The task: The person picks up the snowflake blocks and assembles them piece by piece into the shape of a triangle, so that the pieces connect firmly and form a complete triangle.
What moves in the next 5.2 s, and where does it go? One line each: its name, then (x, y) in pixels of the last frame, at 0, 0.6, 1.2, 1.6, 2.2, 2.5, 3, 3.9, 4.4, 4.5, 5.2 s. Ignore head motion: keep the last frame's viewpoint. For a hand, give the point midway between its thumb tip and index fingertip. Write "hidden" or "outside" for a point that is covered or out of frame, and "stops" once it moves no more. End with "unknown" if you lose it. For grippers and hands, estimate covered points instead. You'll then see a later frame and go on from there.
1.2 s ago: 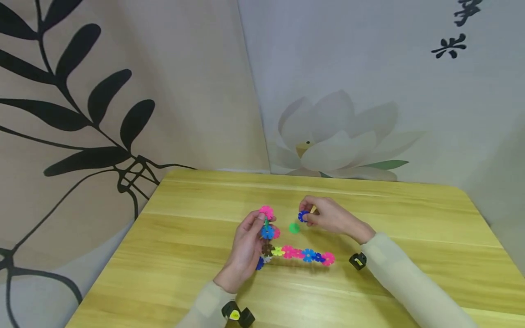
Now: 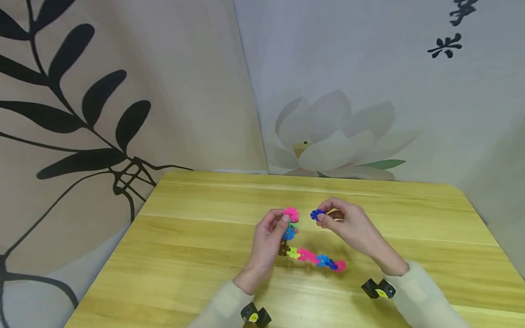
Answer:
multicolored snowflake block assembly: (294, 253) (297, 254) (299, 255) (300, 256) (292, 251) (283, 254) (277, 254) (275, 256) (279, 256) (279, 255) (283, 253)
dark blue snowflake block: (317, 215) (310, 217) (308, 217) (305, 218) (302, 218) (293, 222) (285, 222) (283, 224) (287, 224) (287, 223) (290, 220)
green snowflake block: (292, 229) (292, 229) (292, 229) (292, 229) (292, 229) (292, 229) (292, 229) (291, 229) (298, 231) (301, 231) (314, 224)
left hand: (286, 214) (289, 216) (292, 217) (292, 218) (285, 217) (275, 219) (268, 220) (266, 222) (269, 222) (270, 221) (274, 217)
right hand: (313, 217) (307, 221) (307, 224) (305, 226) (304, 223) (303, 222) (293, 221) (285, 228) (292, 231) (295, 230) (308, 222)

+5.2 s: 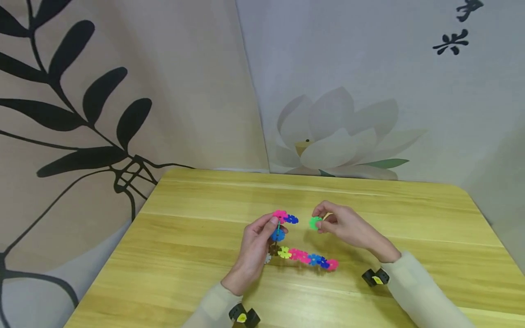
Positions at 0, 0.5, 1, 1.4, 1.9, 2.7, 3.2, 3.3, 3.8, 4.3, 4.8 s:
multicolored snowflake block assembly: (285, 252) (288, 252) (292, 254) (295, 253) (297, 256) (274, 238) (263, 225) (260, 225) (257, 225) (258, 225) (264, 226)
dark blue snowflake block: (292, 220) (295, 219) (302, 221) (303, 224) (302, 226) (272, 204) (256, 193) (253, 193) (249, 193) (250, 194) (258, 193)
green snowflake block: (316, 223) (319, 222) (317, 223) (315, 225) (313, 227) (283, 205) (266, 193) (264, 192) (259, 192) (260, 192) (267, 192)
pink snowflake block: hidden hidden hidden hidden hidden (270, 233) (270, 233) (270, 233) (270, 233) (271, 235) (287, 253)
left hand: (276, 216) (279, 216) (286, 218) (291, 220) (293, 221) (262, 203) (246, 191) (243, 191) (239, 191) (239, 192) (246, 191)
right hand: (310, 222) (312, 221) (310, 222) (307, 225) (308, 228) (305, 216) (290, 246) (285, 249) (271, 254) (268, 255) (284, 263)

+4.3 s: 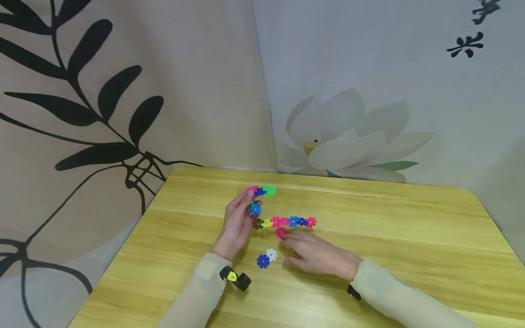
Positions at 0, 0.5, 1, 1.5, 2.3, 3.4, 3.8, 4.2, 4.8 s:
multicolored snowflake block assembly: (267, 223) (274, 224) (279, 228) (285, 234) (297, 240) (300, 244) stops
dark blue snowflake block: (260, 192) (268, 192) (272, 195) (280, 201) (295, 209) (301, 217) (300, 218) stops
green snowflake block: (270, 190) (277, 191) (283, 195) (291, 200) (307, 209) (312, 218) stops
pink snowflake block: (281, 233) (297, 251) (299, 257) (311, 268) (325, 242) (330, 223) (328, 221) stops
left hand: (250, 190) (256, 189) (262, 192) (270, 198) (285, 205) (289, 212) (289, 213) stops
right hand: (277, 253) (293, 261) (291, 258) (302, 271) (315, 246) (323, 218) (321, 216) (320, 216) (318, 219)

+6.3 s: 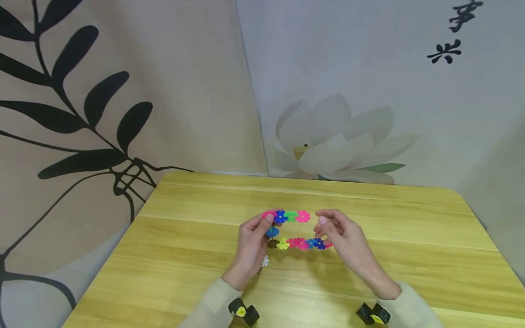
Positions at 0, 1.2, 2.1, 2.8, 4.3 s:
multicolored snowflake block assembly: (283, 244) (264, 234) (272, 235) (277, 239) (282, 246)
dark blue snowflake block: (281, 217) (255, 205) (266, 206) (271, 210) (278, 217)
green snowflake block: (292, 216) (266, 204) (276, 205) (282, 209) (290, 218)
pink snowflake block: (304, 217) (277, 202) (288, 205) (292, 209) (301, 218)
white snowflake block: (265, 261) (262, 260) (290, 274) (301, 259) (320, 228)
left hand: (270, 212) (246, 202) (256, 204) (261, 207) (268, 214)
right hand: (312, 217) (264, 270) (283, 274) (293, 258) (313, 226)

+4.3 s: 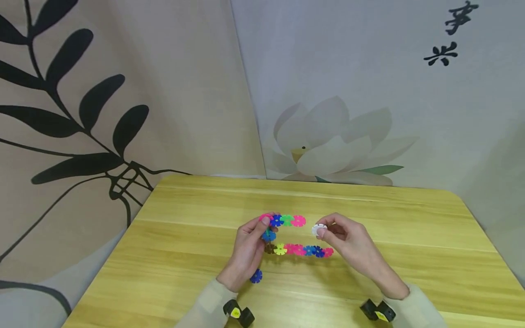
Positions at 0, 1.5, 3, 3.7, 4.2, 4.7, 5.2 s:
multicolored snowflake block assembly: (281, 250) (284, 251) (274, 249) (264, 244) (263, 244) (264, 246) (268, 247)
dark blue snowflake block: (276, 220) (281, 224) (269, 217) (255, 211) (254, 212) (255, 214) (259, 215)
green snowflake block: (288, 220) (291, 224) (279, 215) (265, 209) (264, 210) (265, 212) (269, 213)
pink snowflake block: (299, 220) (303, 225) (290, 215) (275, 209) (274, 210) (275, 212) (279, 213)
white snowflake block: (319, 231) (314, 225) (301, 215) (285, 208) (284, 209) (286, 211) (289, 212)
dark blue snowflake block: (256, 276) (256, 276) (256, 276) (256, 276) (254, 276) (269, 289) (274, 290)
left hand: (266, 217) (270, 220) (260, 214) (247, 210) (247, 210) (247, 212) (251, 212)
right hand: (312, 229) (308, 226) (313, 223) (277, 278) (258, 296) (262, 292) (266, 291)

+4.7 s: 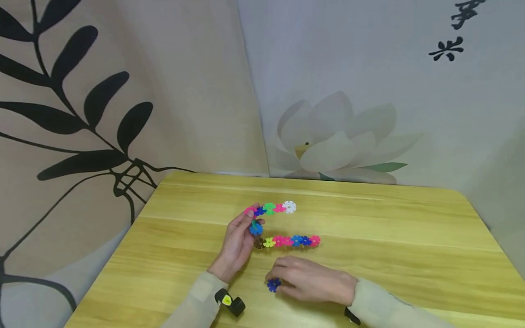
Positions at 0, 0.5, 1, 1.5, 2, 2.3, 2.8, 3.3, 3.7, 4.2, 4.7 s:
multicolored snowflake block assembly: (268, 242) (272, 243) (276, 243) (277, 244) (278, 245) (278, 245) (280, 247) stops
dark blue snowflake block: (259, 210) (263, 212) (267, 213) (269, 213) (271, 214) (272, 215) (275, 218) (277, 221) (277, 221) (278, 224) (280, 225)
green snowflake block: (269, 209) (273, 210) (277, 211) (279, 211) (281, 212) (282, 214) (286, 217) (288, 220) (288, 222) stops
pink snowflake block: (279, 209) (283, 210) (287, 211) (289, 211) (291, 212) (293, 214) (296, 218) (298, 220) (299, 222) stops
white snowflake block: (290, 208) (292, 209) (297, 210) (299, 211) (302, 212) (303, 213) (307, 218) (309, 220) (310, 222) (311, 223) (313, 225)
dark blue snowflake block: (273, 284) (278, 286) (286, 281) (292, 271) (303, 255) (307, 247) (315, 236) (326, 223) (323, 224) stops
left hand: (251, 209) (255, 209) (259, 209) (260, 211) (262, 211) (263, 213) (266, 215) (267, 217) (267, 218) (269, 219) (271, 220)
right hand: (266, 288) (270, 287) (279, 281) (284, 270) (295, 253) (300, 244) (309, 233) (320, 218) (316, 219) stops

